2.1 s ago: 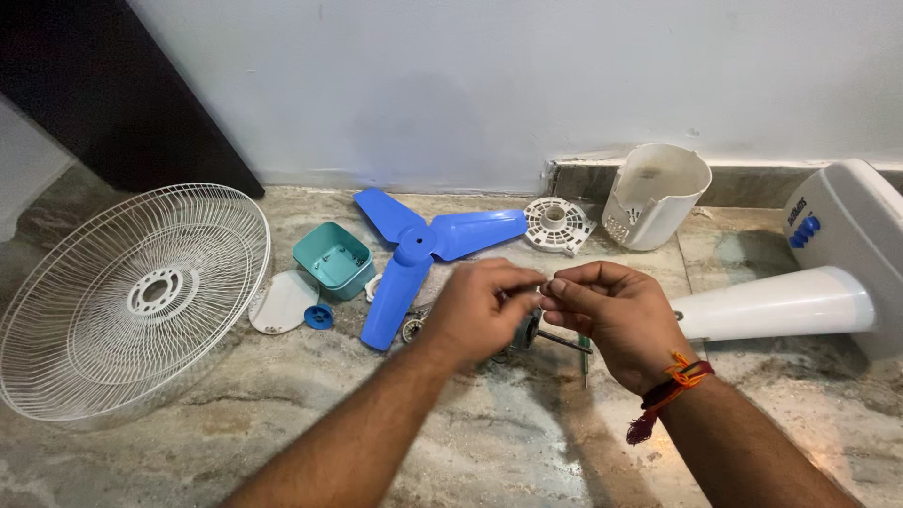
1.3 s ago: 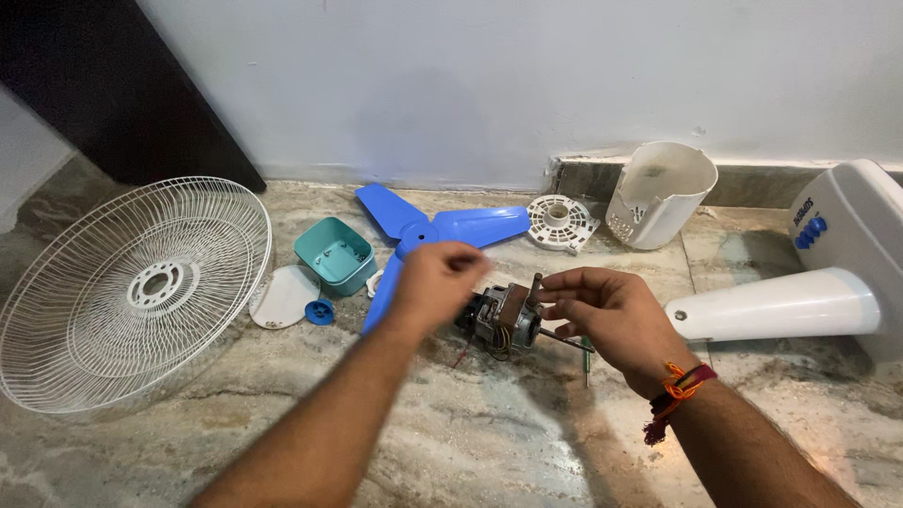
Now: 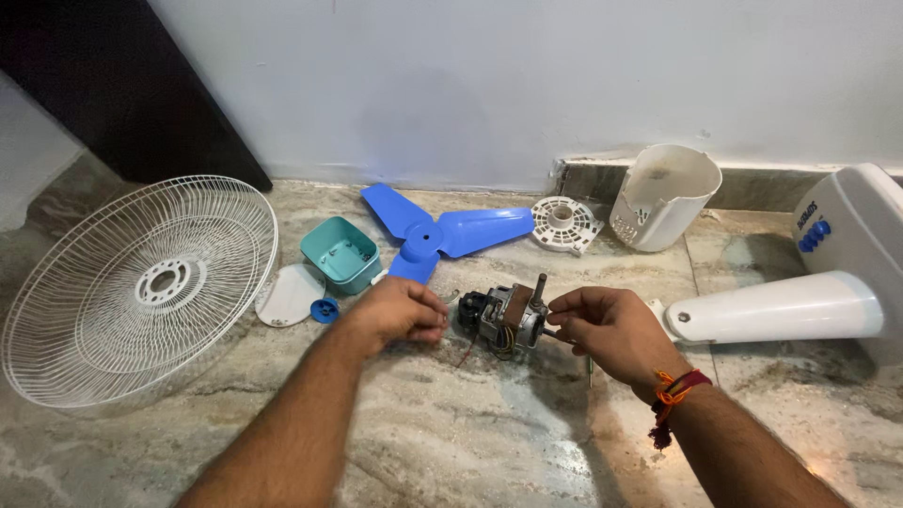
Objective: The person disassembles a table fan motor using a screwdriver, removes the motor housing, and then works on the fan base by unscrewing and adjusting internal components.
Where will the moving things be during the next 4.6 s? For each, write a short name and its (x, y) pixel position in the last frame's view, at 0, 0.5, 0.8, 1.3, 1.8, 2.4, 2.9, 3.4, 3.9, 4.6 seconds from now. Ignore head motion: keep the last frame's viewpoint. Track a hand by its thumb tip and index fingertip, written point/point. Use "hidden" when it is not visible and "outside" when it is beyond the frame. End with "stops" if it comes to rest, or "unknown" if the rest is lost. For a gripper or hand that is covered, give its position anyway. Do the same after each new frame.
metal fan motor: (511, 317) (511, 317) (511, 317) (511, 317) (511, 317) (519, 313) (529, 314) (536, 309) (529, 301) (526, 296)
green screwdriver: (590, 365) (590, 365) (590, 365) (590, 365) (590, 365) (590, 365) (590, 332) (594, 333) (610, 332) (602, 287)
black plastic gearbox housing: (473, 309) (473, 309) (473, 309) (473, 309) (473, 309) (472, 308) (483, 299) stops
left hand: (439, 317)/(444, 312) (449, 283)/(461, 280) (452, 283)/(457, 286) (358, 254)/(354, 243) (397, 242)/(399, 237) (471, 335)/(487, 283) (485, 323)/(493, 282) (494, 303)/(499, 275) (483, 293)/(479, 280) (493, 309)/(493, 280)
right hand: (561, 324)/(553, 314) (560, 321)/(552, 312) (560, 320)/(552, 310) (562, 320)/(556, 310) (568, 319)/(558, 309) (590, 332)/(589, 314) (589, 367)/(601, 348) (582, 367)/(602, 349) (605, 361)/(624, 372) (594, 320)/(602, 336)

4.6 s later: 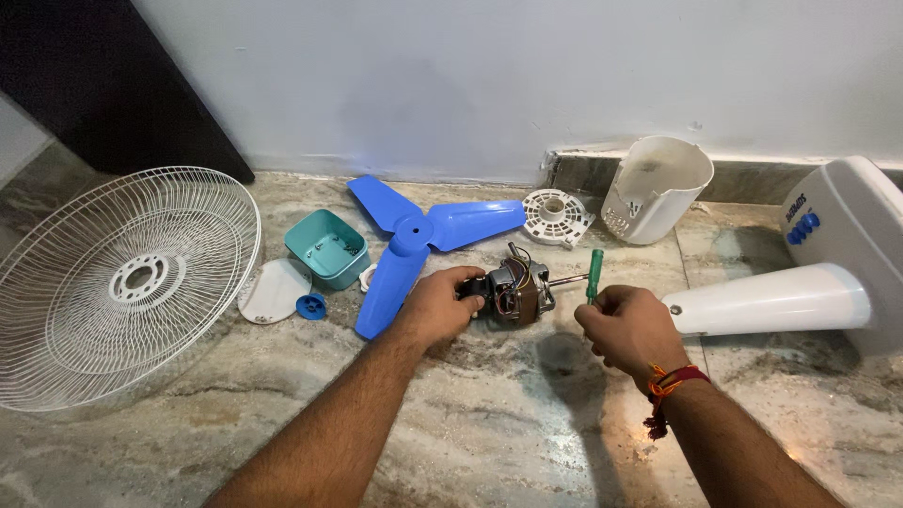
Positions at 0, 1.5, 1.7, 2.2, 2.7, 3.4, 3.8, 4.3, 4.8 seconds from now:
metal fan motor: (516, 292) (527, 299) (522, 303) (541, 313) (541, 316) (531, 339) (523, 328) (551, 346) (535, 336)
green screwdriver: (593, 281) (594, 272) (587, 265) (553, 259) (545, 268) (539, 272) (549, 259) (575, 261) (579, 321)
black plastic gearbox housing: (476, 291) (490, 300) (492, 304) (521, 313) (522, 309) (518, 315) (517, 298) (526, 315) (526, 299)
left hand: (482, 304)/(482, 274) (494, 325)/(497, 291) (493, 332)/(499, 294) (525, 344)/(515, 302) (526, 340)/(522, 298) (502, 335)/(515, 289) (487, 311)/(498, 282) (505, 333)/(548, 269) (510, 314)/(544, 276)
right hand: (584, 313)/(592, 330) (586, 281)/(613, 238) (580, 270)/(615, 230) (548, 276)/(559, 232) (542, 284)/(545, 247) (529, 286)/(525, 243) (537, 276)/(540, 226) (566, 266)/(574, 219) (533, 381)/(541, 274)

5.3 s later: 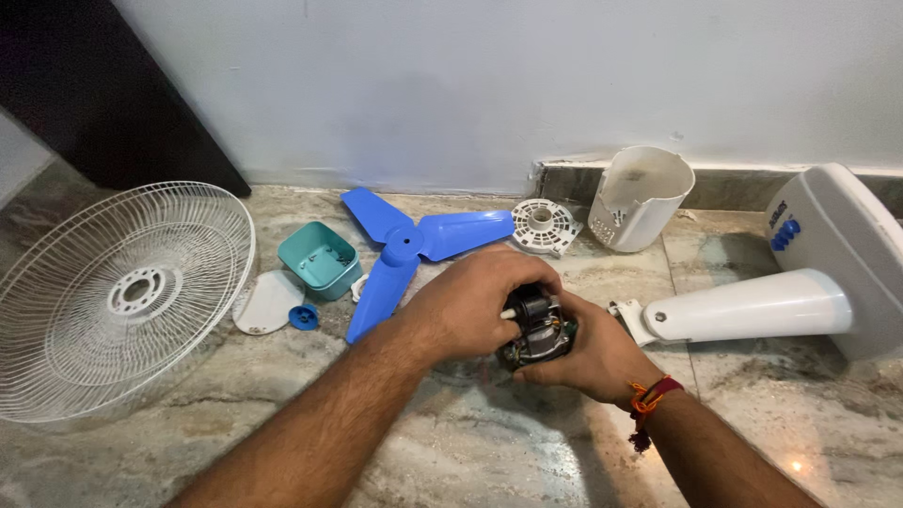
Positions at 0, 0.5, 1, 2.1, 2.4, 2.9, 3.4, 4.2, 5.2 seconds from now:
metal fan motor: (538, 340) (534, 315) (524, 320) (518, 322) (516, 322) (517, 324) (516, 325) (517, 325) (523, 331)
green screwdriver: (570, 329) (563, 326) (556, 323) (550, 268) (549, 274) (547, 273) (545, 276) (547, 278) (552, 272)
black plastic gearbox housing: (532, 306) (548, 291) (526, 295) (506, 289) (504, 288) (503, 290) (504, 293) (501, 290) (516, 296)
left hand: (516, 324)/(548, 290) (556, 346)/(531, 260) (539, 344)/(531, 275) (529, 332)/(508, 270) (530, 328)/(507, 271) (531, 329)/(507, 272) (533, 327)/(509, 273) (532, 324)/(506, 272) (544, 338)/(522, 274)
right hand: (517, 381)/(533, 311) (527, 359)/(542, 286) (533, 369)/(543, 283) (550, 269)/(555, 232) (546, 266)/(551, 228) (542, 265)/(552, 228) (538, 264)/(548, 229) (552, 261)/(532, 227) (555, 252)/(545, 230)

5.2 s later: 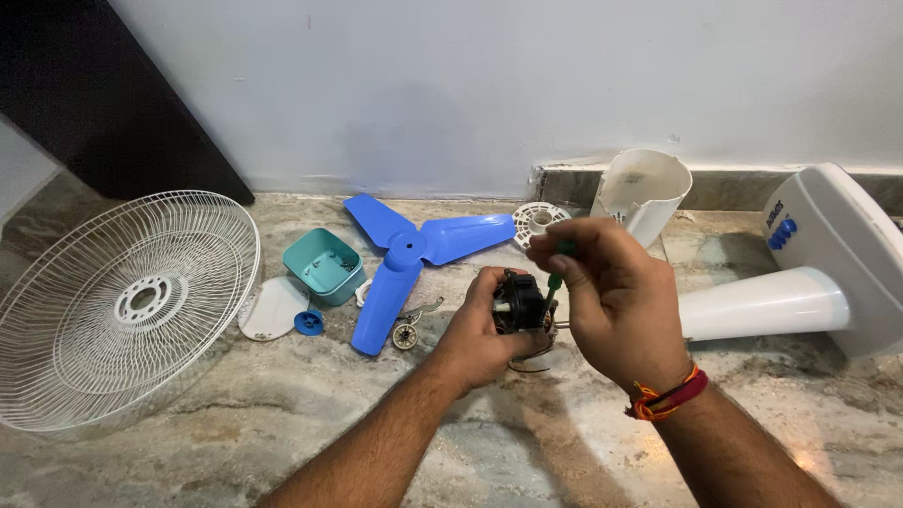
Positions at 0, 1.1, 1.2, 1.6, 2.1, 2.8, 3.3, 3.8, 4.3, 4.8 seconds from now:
metal fan motor: (528, 334) (528, 331) (527, 331) (526, 333) (524, 332) (521, 330) (524, 327) (524, 326) (521, 318) (521, 317)
green screwdriver: (556, 277) (556, 278) (552, 281) (546, 276) (548, 279) (550, 270) (553, 269) (557, 267) (624, 264) (587, 347)
left hand: (548, 341)/(527, 279) (541, 338)/(522, 281) (542, 338)/(524, 279) (541, 340)/(524, 281) (536, 334)/(520, 280) (536, 333)/(519, 276) (536, 334)/(519, 276) (539, 332)/(519, 276) (533, 329)/(514, 275) (532, 326)/(513, 275)
right hand: (558, 257)/(548, 236) (548, 259)/(562, 243) (552, 261)/(556, 241) (543, 266)/(542, 241) (551, 271)/(545, 241) (549, 259)/(548, 229) (559, 265)/(568, 223) (559, 267)/(557, 227) (635, 240)/(647, 210) (594, 340)/(592, 319)

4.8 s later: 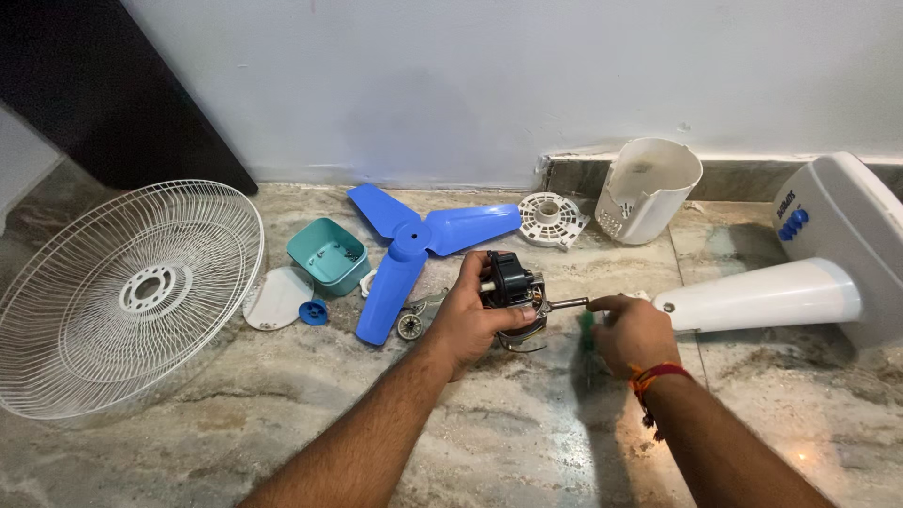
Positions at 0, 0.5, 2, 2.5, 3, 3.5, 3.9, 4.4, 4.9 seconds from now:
metal fan motor: (519, 306) (518, 312) (515, 304) (493, 310) (488, 304) (492, 303) (495, 302) (491, 301) (486, 300)
green screwdriver: (586, 336) (540, 344) stops
black plastic gearbox housing: (506, 278) (508, 278) (505, 272) (463, 273) (473, 264) (493, 263) (507, 263) stops
small metal screw: hidden hidden (557, 276) (563, 287) (569, 297) (573, 299) (573, 288) (550, 281) hidden
left hand: (531, 314)/(511, 264) (531, 313)/(508, 262) (527, 304)/(495, 255) (496, 279)/(461, 280) (502, 285)/(471, 274) (502, 286)/(470, 265) (493, 264)/(483, 232) (543, 287)/(550, 275) (380, 235)/(375, 231)
right hand: (593, 329)/(590, 309) (538, 289)/(534, 287) (564, 268)/(558, 274) (573, 278)/(571, 285) (575, 296)/(574, 300) (579, 295)/(577, 302) (582, 286)/(580, 291) (564, 276)/(551, 283) (573, 285)/(560, 279)

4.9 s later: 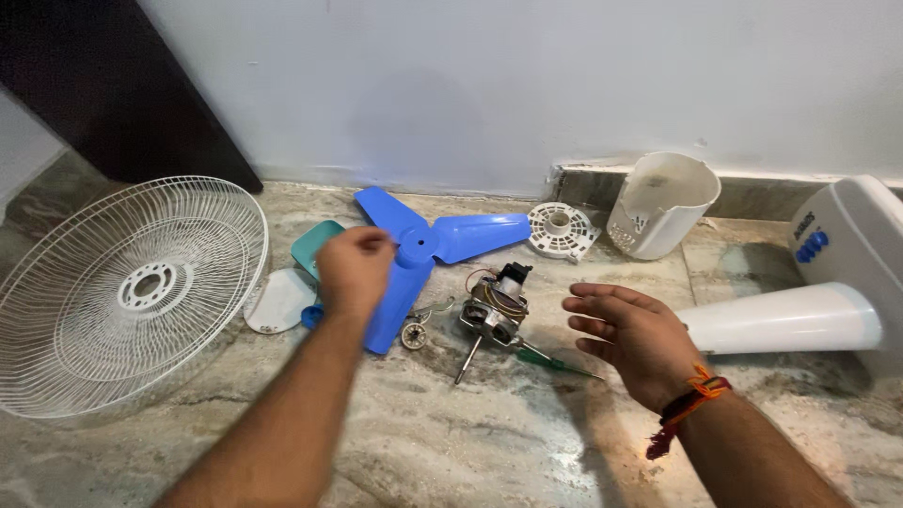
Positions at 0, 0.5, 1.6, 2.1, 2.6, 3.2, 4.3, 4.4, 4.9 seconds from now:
black plastic gearbox housing: (515, 275) (515, 275) (536, 328) (565, 310) (592, 283) (578, 279) (540, 323) stops
left hand: (388, 241)/(383, 236) (348, 250)/(329, 243) (476, 336)/(521, 279) (496, 341)/(520, 279) (474, 331)/(521, 277) (477, 335)/(520, 278) (489, 339)/(530, 284) stops
right hand: (587, 298)/(573, 291) (593, 305)/(581, 298) (532, 358)/(542, 299) (586, 333)/(579, 302) (599, 303)/(598, 278) (589, 303)/(590, 272) (548, 347)/(555, 320) stops

